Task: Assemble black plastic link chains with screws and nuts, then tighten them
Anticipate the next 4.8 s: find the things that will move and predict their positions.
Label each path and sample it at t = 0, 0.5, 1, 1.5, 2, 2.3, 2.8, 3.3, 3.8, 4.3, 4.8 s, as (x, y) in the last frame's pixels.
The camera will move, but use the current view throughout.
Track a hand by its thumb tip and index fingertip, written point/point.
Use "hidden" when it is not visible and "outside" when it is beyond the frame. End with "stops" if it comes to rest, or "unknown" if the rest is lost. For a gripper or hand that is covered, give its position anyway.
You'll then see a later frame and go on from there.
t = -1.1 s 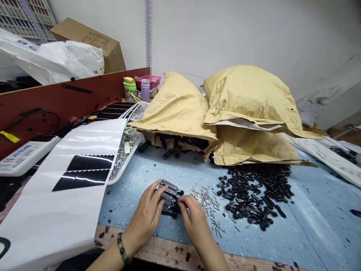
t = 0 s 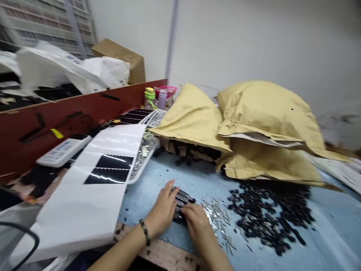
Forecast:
green electric screwdriver: hidden hidden (302, 242) (231, 185) (218, 179) (235, 189) (230, 189) (224, 188) (222, 192) (230, 197) (235, 207)
left hand: (175, 200)/(180, 188) (173, 226)/(178, 185) (176, 218)/(183, 186) (178, 216)/(184, 187) stops

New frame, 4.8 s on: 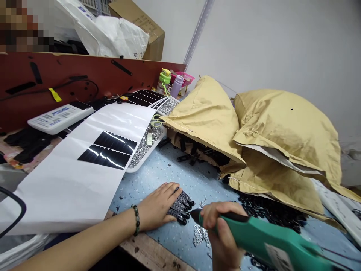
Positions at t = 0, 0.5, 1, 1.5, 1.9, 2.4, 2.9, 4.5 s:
bunch of black plastic links: (180, 206) (181, 205) (180, 204) (180, 206) (180, 205) (180, 205) (179, 205) (173, 192)
green electric screwdriver: (265, 243) (250, 241) (255, 232) (259, 238) (257, 241) (245, 239) (237, 226) hidden
white sticker backing sheet: (87, 169) (87, 169) (87, 169) (87, 169) (87, 169) (87, 169) (87, 169) (97, 174)
left hand: (177, 218)/(185, 190) (175, 218)/(184, 189) (175, 218)/(184, 189) (176, 217)/(184, 189) (176, 219)/(183, 189) (175, 218)/(183, 189) (176, 219)/(183, 189) (59, 168)/(59, 151)
right hand: (217, 213)/(218, 209) (212, 222)/(211, 219) (219, 214)/(218, 210) (225, 219)/(223, 212) (221, 224)/(219, 218) (201, 218)/(201, 207) (194, 208)/(195, 203) (123, 183)/(126, 161)

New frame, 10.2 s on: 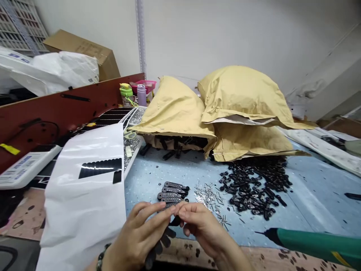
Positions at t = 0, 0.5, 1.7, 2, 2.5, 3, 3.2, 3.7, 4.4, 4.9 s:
row of black adhesive strips: (162, 239) (159, 211) (150, 222) (154, 240) (156, 238) (160, 236) (161, 235) (149, 204) (161, 230) (152, 220)
left hand: (156, 228)/(173, 220) (167, 208)/(170, 196) (155, 226)/(162, 212) (143, 230)/(165, 221) (147, 227)/(165, 222) (155, 224)/(165, 221) (155, 224)/(165, 222) (156, 199)/(162, 198) (158, 219)/(169, 209) (157, 212)/(170, 199)
right hand: (178, 214)/(178, 221) (187, 200)/(189, 182) (179, 213)/(177, 217) (176, 199)/(179, 206) (173, 201)/(178, 207) (176, 204)/(179, 208) (174, 194)/(179, 191) (168, 200)/(166, 200) (175, 202)/(178, 207) (168, 207)/(164, 205)

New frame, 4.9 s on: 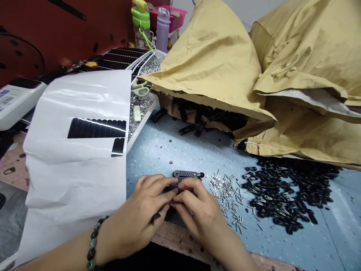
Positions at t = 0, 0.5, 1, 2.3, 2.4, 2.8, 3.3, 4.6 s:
row of black adhesive strips: (157, 215) (157, 220) (158, 222) (159, 210) (158, 211) (161, 210) (152, 183) (167, 197)
left hand: (165, 205)/(184, 192) (152, 212)/(173, 195) (152, 214)/(174, 195) (163, 199)/(177, 186) (163, 198)/(177, 186) (163, 198)/(181, 183) (158, 180)/(176, 163) (171, 186)/(184, 173)
right hand: (180, 205)/(175, 200) (183, 182)/(186, 194) (182, 182)/(186, 195) (187, 176)/(189, 185) (187, 176)/(189, 185) (185, 179)/(191, 184) (187, 181)/(185, 187) (193, 168)/(194, 177)

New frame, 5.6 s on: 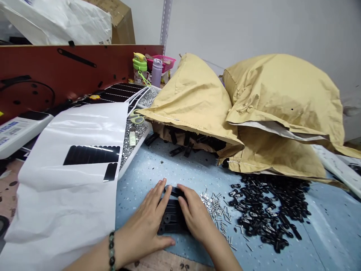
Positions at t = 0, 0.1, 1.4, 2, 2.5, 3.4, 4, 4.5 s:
bunch of black plastic links: (174, 211) (172, 213) (180, 253) (167, 227) (171, 225) (165, 214) stops
row of black adhesive strips: hidden hidden (168, 225) hidden hidden outside outside outside
left hand: (168, 230)/(173, 188) (168, 230)/(172, 187) (183, 232)/(186, 239) (152, 222)/(171, 194) (163, 241)/(161, 198) (156, 266)/(177, 241) (151, 268)/(174, 244) outside/(176, 241)
right hand: (182, 198)/(178, 186) (180, 204)/(174, 190) (196, 229)/(187, 206) (180, 201)/(179, 191) (193, 221)/(192, 226) (181, 224)/(183, 233) stops

